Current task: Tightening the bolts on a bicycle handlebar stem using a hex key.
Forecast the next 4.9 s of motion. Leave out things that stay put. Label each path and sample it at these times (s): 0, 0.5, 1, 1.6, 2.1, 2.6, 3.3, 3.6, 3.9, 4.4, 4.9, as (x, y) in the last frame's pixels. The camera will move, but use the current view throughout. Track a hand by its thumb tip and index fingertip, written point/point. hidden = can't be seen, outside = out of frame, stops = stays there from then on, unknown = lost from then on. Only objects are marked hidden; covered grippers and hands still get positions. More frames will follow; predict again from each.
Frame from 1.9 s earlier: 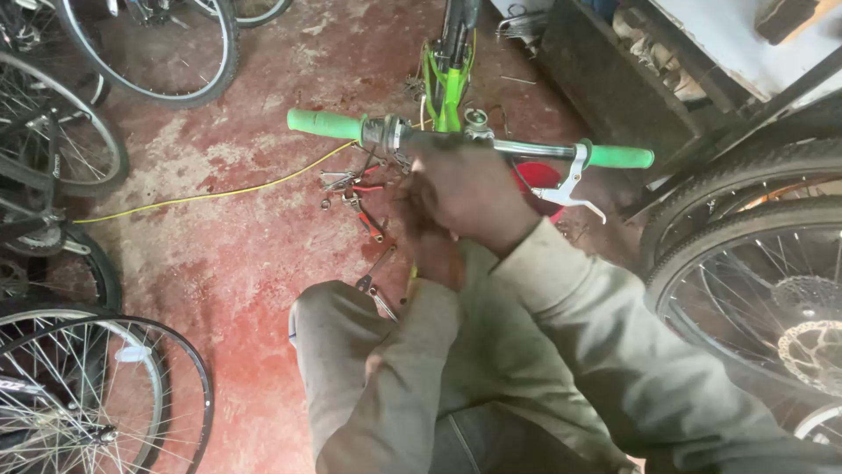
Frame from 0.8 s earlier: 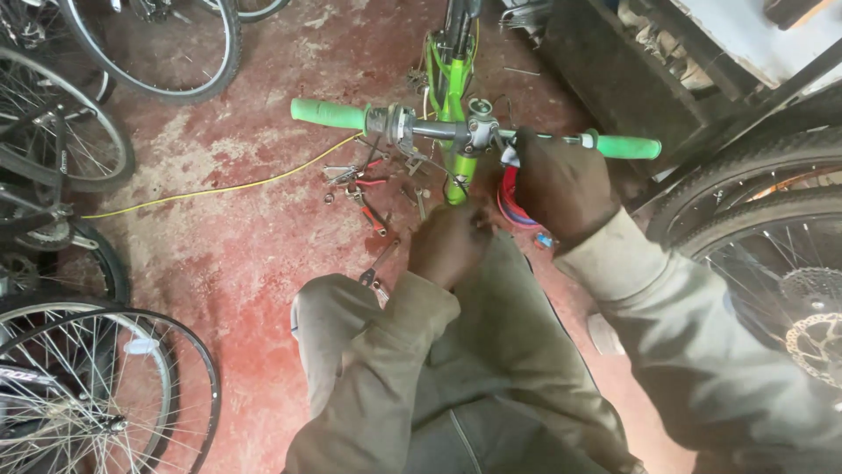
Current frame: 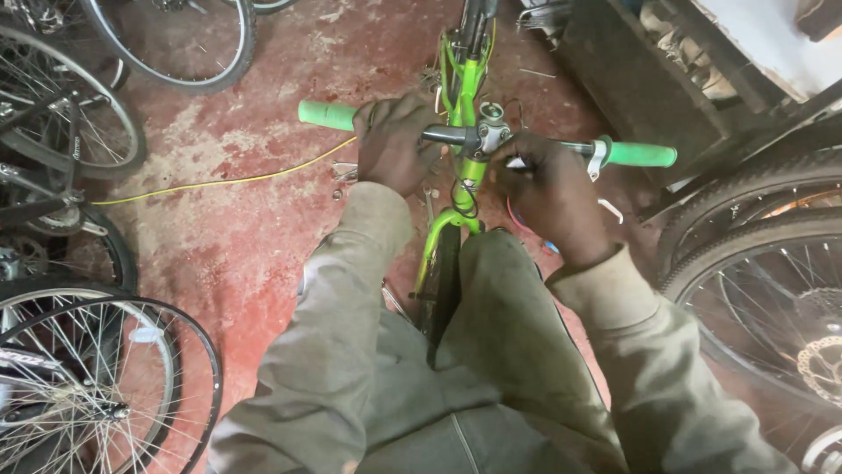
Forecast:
folding hex key set: (517, 163) (462, 230) (442, 222) (416, 223) (443, 193) (471, 162) (425, 216) (417, 198) (448, 149) (489, 158) (472, 172)
lime green bicycle: (488, 137) (458, 134) (454, 132) (450, 134) (448, 134) (455, 133) (452, 129) (451, 130) (451, 131) (478, 133) (458, 130)
left hand: (441, 150)/(437, 132) (412, 148)/(406, 127) (406, 147)/(401, 127) (400, 144)/(405, 130) (397, 150)/(403, 131) (407, 148)/(405, 127) (405, 148)/(406, 126) (403, 148)/(403, 126) (405, 147)/(405, 127) (430, 147)/(434, 126) (408, 146)/(411, 123)
right hand: (496, 173)/(486, 160) (453, 194)/(450, 189) (444, 181)/(444, 172) (430, 168)/(434, 168) (444, 174)/(447, 182) (446, 157)/(439, 150) (448, 143)/(433, 137) (452, 130)/(438, 127) (439, 151)/(438, 144) (469, 160)/(469, 143) (453, 174)/(452, 157)

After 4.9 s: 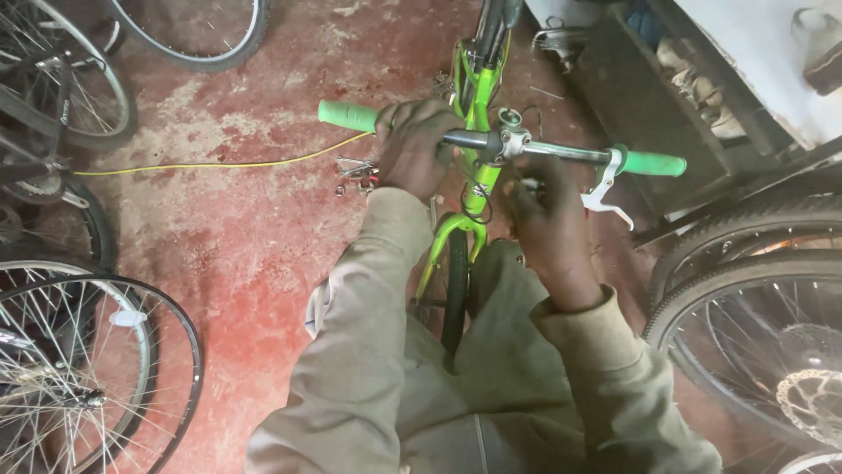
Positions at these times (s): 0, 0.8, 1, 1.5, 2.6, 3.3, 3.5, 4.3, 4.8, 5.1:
folding hex key set: (531, 186) (476, 226) (472, 218) (491, 209) (472, 208) (457, 198) (441, 184) (443, 197) (446, 202) (460, 215)
lime green bicycle: (510, 142) (445, 135) (447, 133) (446, 134) (454, 134) stops
left hand: (456, 152)/(464, 130) (390, 152)/(394, 130) (389, 153)/(393, 132) (392, 153)/(393, 134) (412, 169)/(415, 127) (441, 170)/(438, 138) (464, 182)/(454, 156) (429, 177)/(436, 165) (448, 170)/(458, 188) (470, 196)/(472, 209)
right hand: (513, 185)/(512, 169) (470, 175)/(466, 157) (474, 167)/(459, 155) (460, 149)/(454, 148) (469, 149)/(456, 143) (459, 155)/(443, 157) (442, 151)/(435, 150) (453, 162)/(442, 144) (451, 160)/(461, 175) (466, 157)/(462, 174)

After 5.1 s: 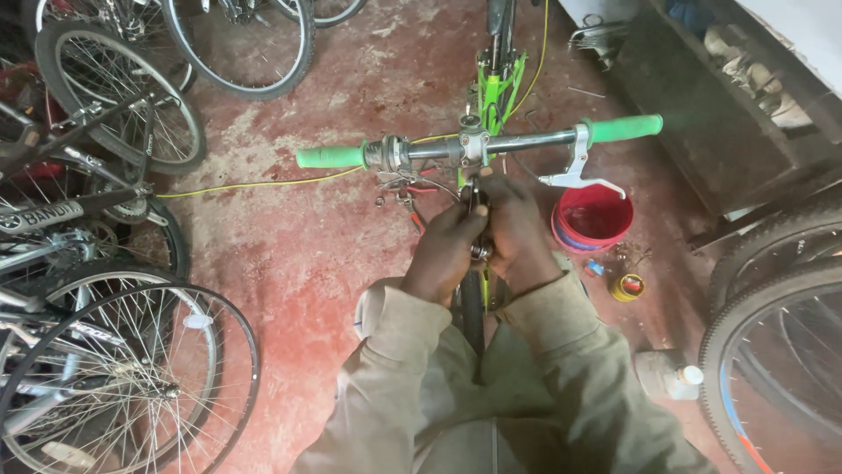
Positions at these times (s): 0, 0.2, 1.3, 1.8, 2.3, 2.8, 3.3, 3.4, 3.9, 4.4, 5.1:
folding hex key set: (476, 221) (490, 218) (481, 204) (501, 154) (494, 272) (474, 259) (477, 272) (484, 269) (561, 227) (543, 196) (532, 195)
lime green bicycle: (472, 146) (472, 146) (471, 141) (488, 143) (499, 145) (499, 145) (499, 145) (499, 145) (536, 150) stops
left hand: (486, 203)/(491, 215) (498, 216)/(493, 224) (442, 176)/(442, 137) (472, 175)/(484, 135) (500, 186)/(486, 179) (475, 204)/(477, 205) (466, 227)/(459, 228) (473, 232)/(470, 233) (507, 155)/(513, 116) (517, 170)/(519, 139) (519, 171)/(519, 141)
right hand: (478, 166)/(475, 182) (494, 170)/(477, 178) (474, 147)/(466, 160) (504, 170)/(514, 168) (484, 201)/(487, 204) (501, 252)/(485, 255) (487, 275)/(485, 262) (490, 275)/(497, 244) (559, 219)/(554, 237) (529, 181)/(521, 192) (521, 174)/(510, 196)

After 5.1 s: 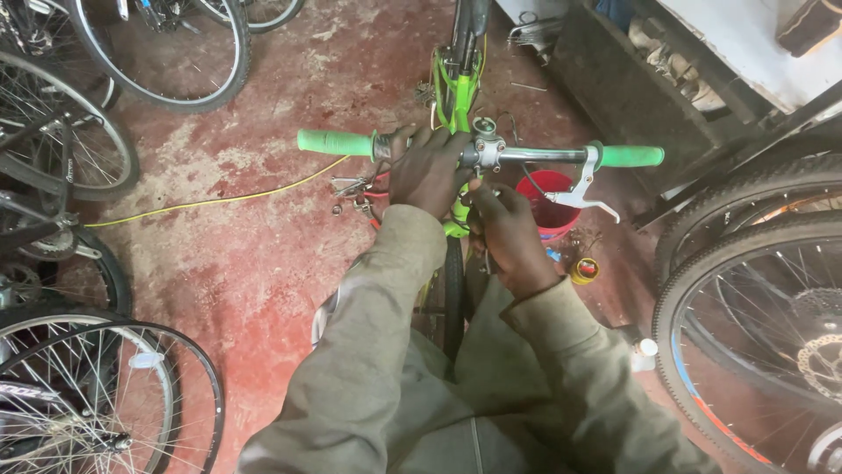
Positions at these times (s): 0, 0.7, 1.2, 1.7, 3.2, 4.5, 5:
folding hex key set: (484, 198) (497, 205) (521, 238) (514, 234) (498, 162) (475, 175) (486, 169)
lime green bicycle: (487, 154) (484, 154) (486, 153) (484, 153) (480, 152) (446, 148) (455, 149)
left hand: (470, 173)/(467, 144) (471, 177)/(464, 144) (474, 175)/(466, 144) (476, 176)/(462, 146) (472, 173)/(463, 147) (439, 149)/(443, 141) (445, 145)/(441, 141)
right hand: (471, 178)/(464, 200) (486, 205)/(489, 195) (510, 199)/(498, 209) (504, 188)/(494, 198) (496, 165)/(487, 170) (460, 166)/(463, 155) (466, 164)/(467, 160)

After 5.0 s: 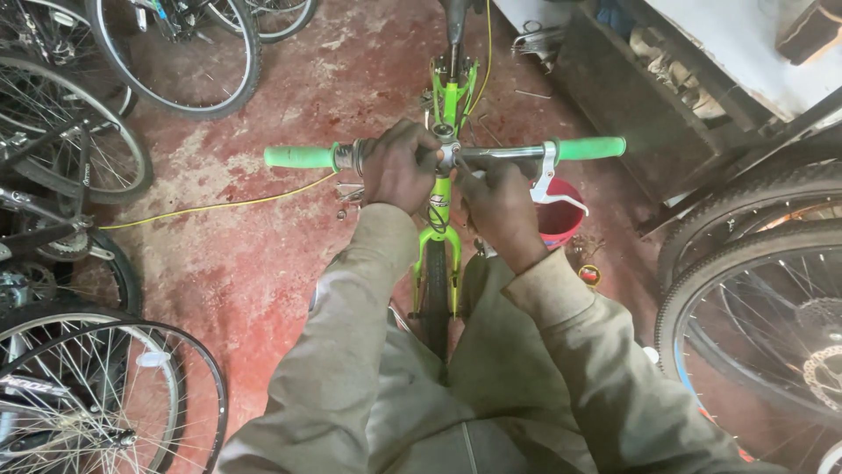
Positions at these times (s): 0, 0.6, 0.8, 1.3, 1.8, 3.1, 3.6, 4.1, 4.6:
folding hex key set: (475, 175) (456, 223) (461, 160) (458, 175) hidden (530, 199) (531, 204) (532, 209) (533, 214)
lime green bicycle: (446, 155) (444, 153) (439, 150) (445, 151) (486, 156) (493, 151) stops
left hand: (438, 152)/(434, 148) (436, 150)/(428, 148) (436, 146)/(424, 146) (468, 185)/(479, 124) (513, 201)/(518, 170) (525, 190)/(543, 174) (518, 209)/(525, 175) (526, 198)/(540, 170) (525, 215)/(520, 174)
right hand: (456, 170)/(458, 166) (441, 154)/(436, 168) (447, 161)/(455, 162) (463, 174)/(490, 124) (514, 167)/(533, 135) (512, 195)/(510, 190) (487, 212)/(503, 191) (510, 232)/(503, 220) (523, 206)/(515, 191)

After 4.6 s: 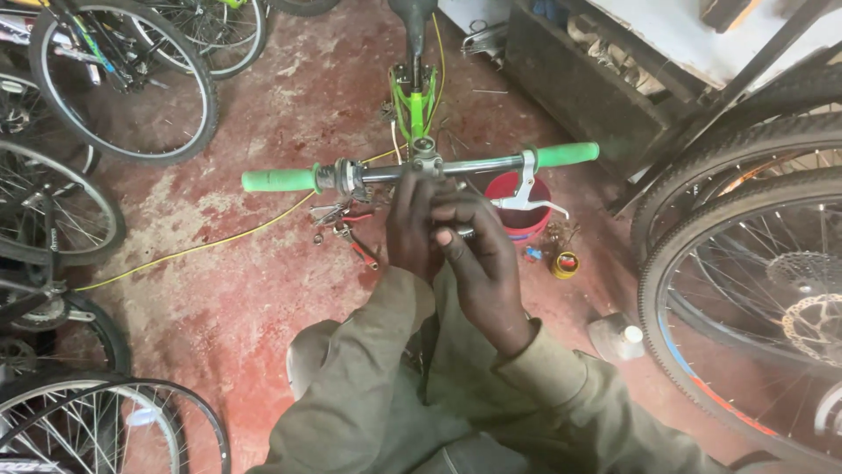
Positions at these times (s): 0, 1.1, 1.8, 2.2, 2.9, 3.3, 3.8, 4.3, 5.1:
folding hex key set: (460, 229) (433, 227) (452, 208) (451, 226) (445, 228) (455, 210) (445, 227) (450, 217) (452, 242)
left hand: (454, 230)/(452, 188) (436, 205)/(466, 177) (457, 211)/(459, 192) (445, 195)/(437, 197) (462, 207)/(454, 204) (474, 218)/(469, 198) (447, 204)/(446, 200) (438, 191)/(453, 188) (451, 211)/(464, 190)
right hand: (440, 227)/(433, 212) (430, 242)/(408, 217) (426, 248)/(433, 256) (448, 239)/(443, 204) (472, 239)/(450, 206) (448, 243)/(441, 251) (440, 251)/(420, 239) (457, 239)/(446, 196) (456, 234)/(421, 228)

